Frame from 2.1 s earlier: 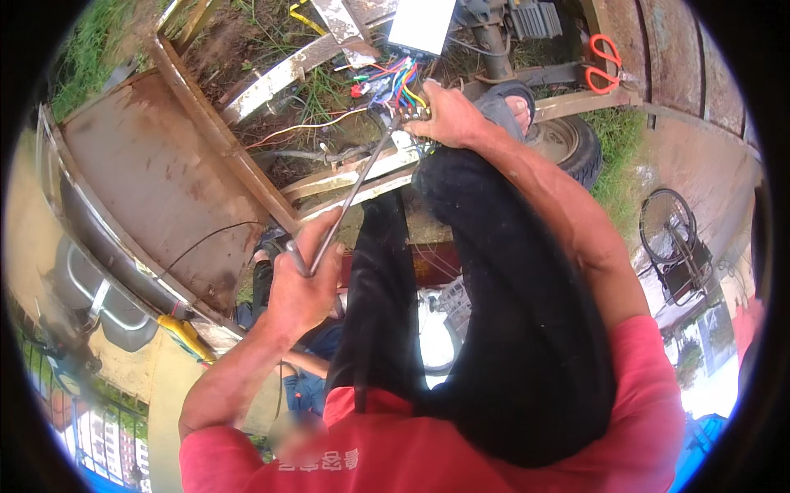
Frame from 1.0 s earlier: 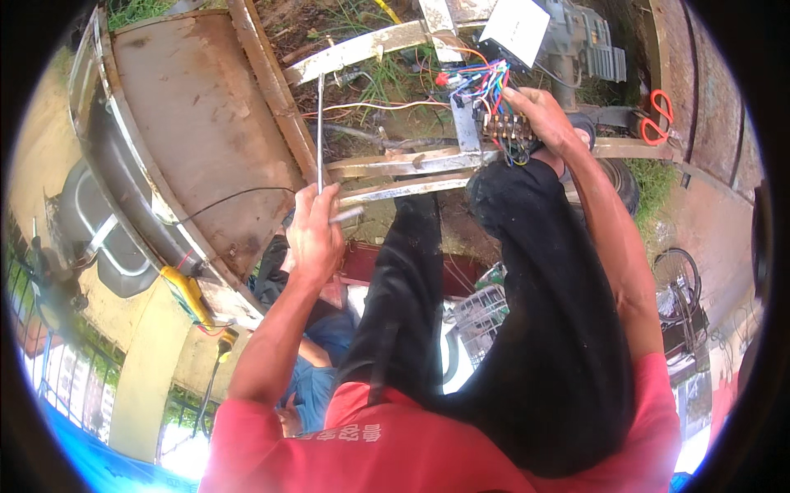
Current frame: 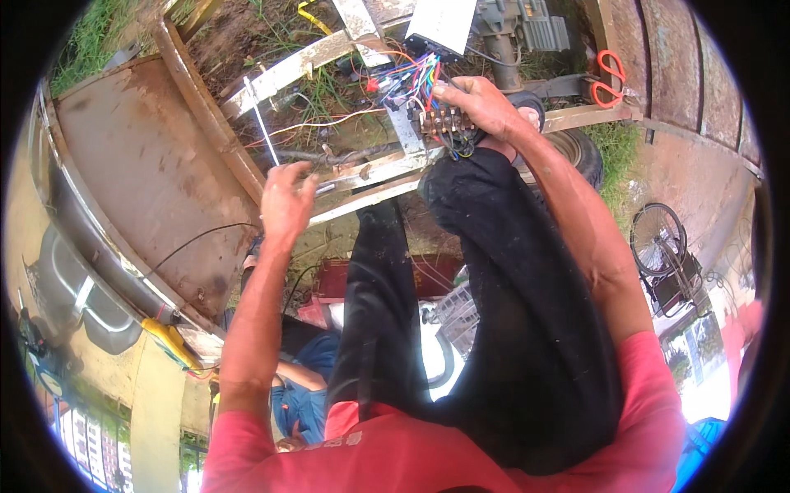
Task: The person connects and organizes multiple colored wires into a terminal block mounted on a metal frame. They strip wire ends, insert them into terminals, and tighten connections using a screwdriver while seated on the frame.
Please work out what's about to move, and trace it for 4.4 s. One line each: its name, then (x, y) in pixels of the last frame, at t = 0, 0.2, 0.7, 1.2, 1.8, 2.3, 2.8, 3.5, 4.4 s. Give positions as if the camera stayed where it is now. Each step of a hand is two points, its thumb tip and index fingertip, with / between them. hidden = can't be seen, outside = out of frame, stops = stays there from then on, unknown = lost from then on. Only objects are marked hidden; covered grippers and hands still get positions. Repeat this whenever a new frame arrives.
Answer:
colored wire bundle with terminal block: (422, 94) (422, 93) (432, 88) (438, 91) (443, 89) (449, 88) (442, 89) (440, 87) (448, 89)
short thin tan wire: hidden hidden hidden hidden hidden hidden hidden (361, 74) (309, 95)
left hand: (314, 180)/(306, 166) (393, 135)/(392, 123) (440, 122)/(437, 114) (421, 123)/(403, 92) (428, 117)/(415, 79) (385, 120)/(380, 97) (354, 82)/(350, 82) (381, 73)/(372, 66) (309, 129)/(318, 120)
right hand: (435, 90)/(442, 105) (435, 90)/(441, 103) (450, 95)/(454, 89) (448, 88)/(451, 78) (454, 84)/(453, 79) (453, 82)/(459, 73) (451, 86)/(461, 52) (460, 91)/(457, 76) (479, 66)/(464, 71)

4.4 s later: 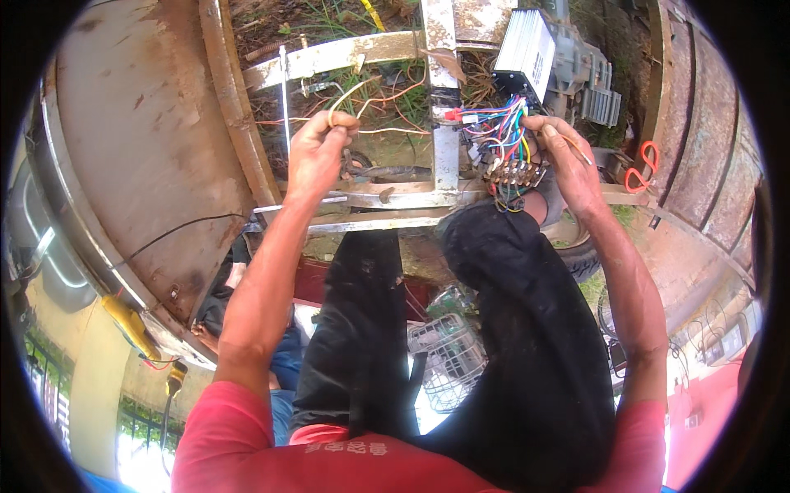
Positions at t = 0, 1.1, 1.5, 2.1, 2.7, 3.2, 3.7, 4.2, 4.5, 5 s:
silver motor controller box: (525, 54) (526, 59) (531, 61) (529, 59) (526, 46) (528, 35) (523, 35) (524, 35) (521, 34) (521, 51)
colored wire bundle with terminal block: (506, 138) (513, 141) (521, 143) (521, 136) (501, 113) (495, 103) (475, 113) (471, 117) (467, 120) (477, 134)
short thin tan wire: (353, 91) (428, 86) (443, 78) (446, 65) (451, 66) (454, 68) (455, 60) (453, 58) (450, 64) (453, 99)
left hand: (341, 129)/(355, 122) (422, 99)/(439, 89) (442, 88)/(447, 92) (449, 91)/(457, 88) (458, 97)/(465, 93) (457, 106)/(463, 105) (448, 101)/(446, 95) (454, 104)/(458, 99) (458, 92)/(464, 87) (402, 100)/(407, 89)
right hand: (548, 128)/(527, 125) (549, 127)/(531, 128) (561, 135)/(541, 140) (559, 133)/(538, 140) (526, 118)/(517, 121) (493, 67)/(481, 68) (461, 68)/(454, 80) (461, 74)/(458, 87) (460, 76)/(459, 87) (492, 102)/(481, 117)

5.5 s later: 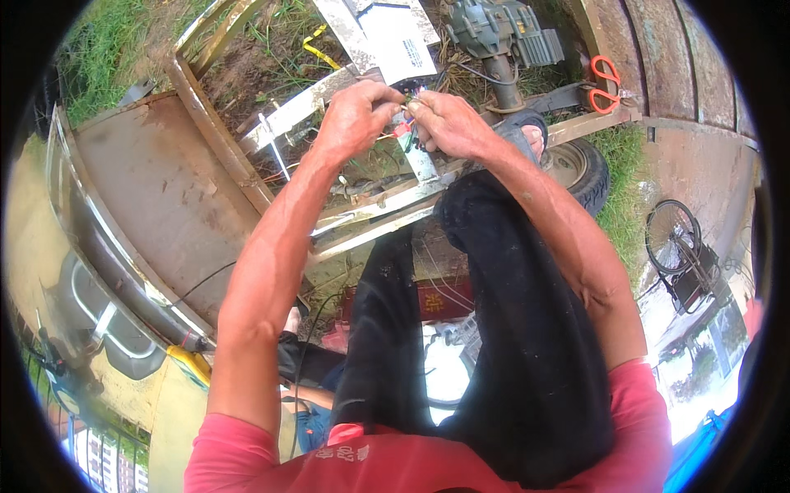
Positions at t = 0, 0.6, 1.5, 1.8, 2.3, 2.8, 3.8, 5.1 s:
short thin tan wire: (404, 106) (391, 126) (403, 114) (397, 113) (402, 107) (400, 94) stops
left hand: (394, 105)/(395, 99) (376, 132)/(372, 132) (394, 117)/(391, 111) (394, 114)/(389, 115) (393, 100)/(396, 108) (393, 99)/(398, 98) (391, 100)/(396, 115) (395, 105)/(390, 97)
right hand: (412, 108)/(414, 117) (418, 104)/(407, 105) (407, 113)/(401, 109) (405, 116)/(398, 103) (411, 110)/(405, 100) (405, 95)/(407, 89) (409, 113)/(411, 106) (407, 104)/(409, 106)

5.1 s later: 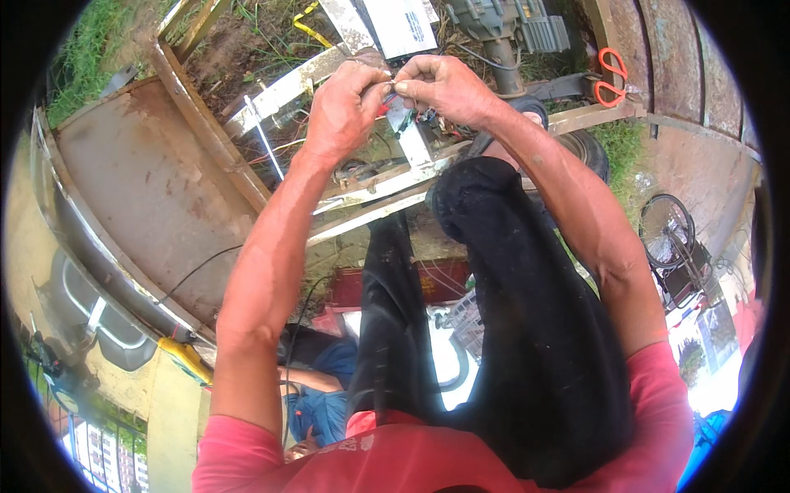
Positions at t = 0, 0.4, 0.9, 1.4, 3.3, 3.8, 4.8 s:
colored wire bundle with terminal block: (407, 115) (407, 115) (407, 115) (407, 115) (431, 95) (420, 96) (434, 92)
left hand: (386, 89)/(381, 80) (385, 88)/(393, 102) (376, 80)/(378, 73) (381, 70)/(377, 78) (114, 445)/(102, 445) (391, 141)/(393, 133) (421, 98)/(425, 101)
right hand: (400, 87)/(401, 90) (401, 91)/(402, 86) (392, 79)/(397, 80) (393, 73)/(395, 75) (449, 85)/(448, 74) (427, 94)/(438, 79) (440, 73)/(443, 77)

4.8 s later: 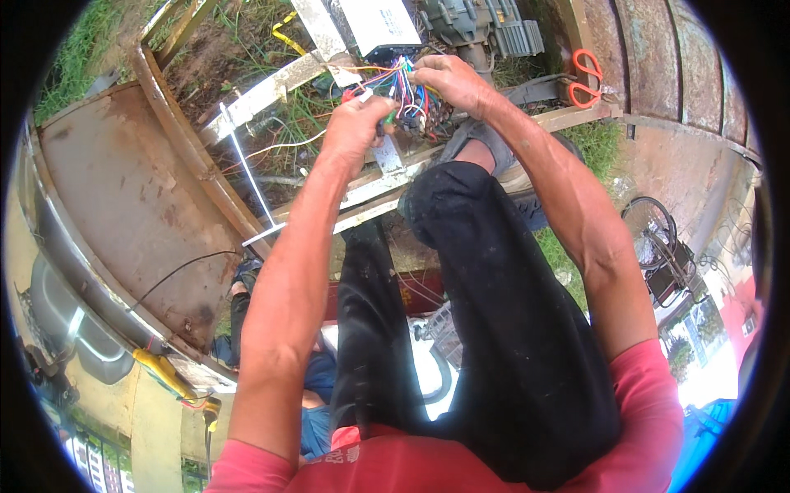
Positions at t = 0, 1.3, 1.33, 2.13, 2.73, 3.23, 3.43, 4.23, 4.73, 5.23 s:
left hand: (392, 101)/(396, 105) (390, 116)/(387, 110) (391, 113)/(388, 106) (406, 98)/(395, 100) (385, 83)/(382, 88) (371, 71)/(369, 77) (392, 82)/(385, 87) (360, 69)/(370, 71) (393, 90)/(386, 94) (376, 69)/(375, 74)
right hand: (412, 77)/(415, 81) (422, 72)/(410, 74) (421, 73)/(410, 75) (423, 74)/(411, 72) (416, 75)/(411, 67) (410, 91)/(408, 65) (409, 87)/(410, 67) (403, 92)/(406, 68) stops

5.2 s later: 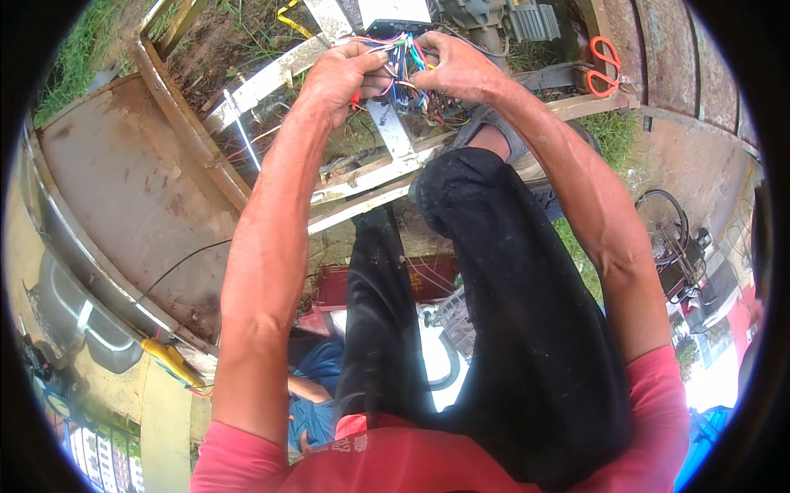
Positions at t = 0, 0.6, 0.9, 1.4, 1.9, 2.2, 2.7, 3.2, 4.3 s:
colored wire bundle with terminal block: (404, 69) (406, 70) (407, 70) (409, 69) (400, 68) (398, 71) (392, 74) (390, 73) (379, 74)
left hand: (385, 53)/(385, 59) (386, 72)/(381, 69) (390, 63)/(387, 62) (381, 69)/(375, 62) (375, 63)/(377, 58) (372, 71)/(376, 67) (345, 70)/(364, 71) (341, 71)/(362, 72) (359, 95)/(358, 87)
right hand: (416, 81)/(419, 50) (420, 79)/(420, 52) (414, 86)/(416, 56) (419, 84)/(416, 58) (417, 81)/(415, 57) (414, 85)/(416, 58) (410, 86)/(417, 55) (409, 78)/(420, 46) (380, 88)/(387, 96)

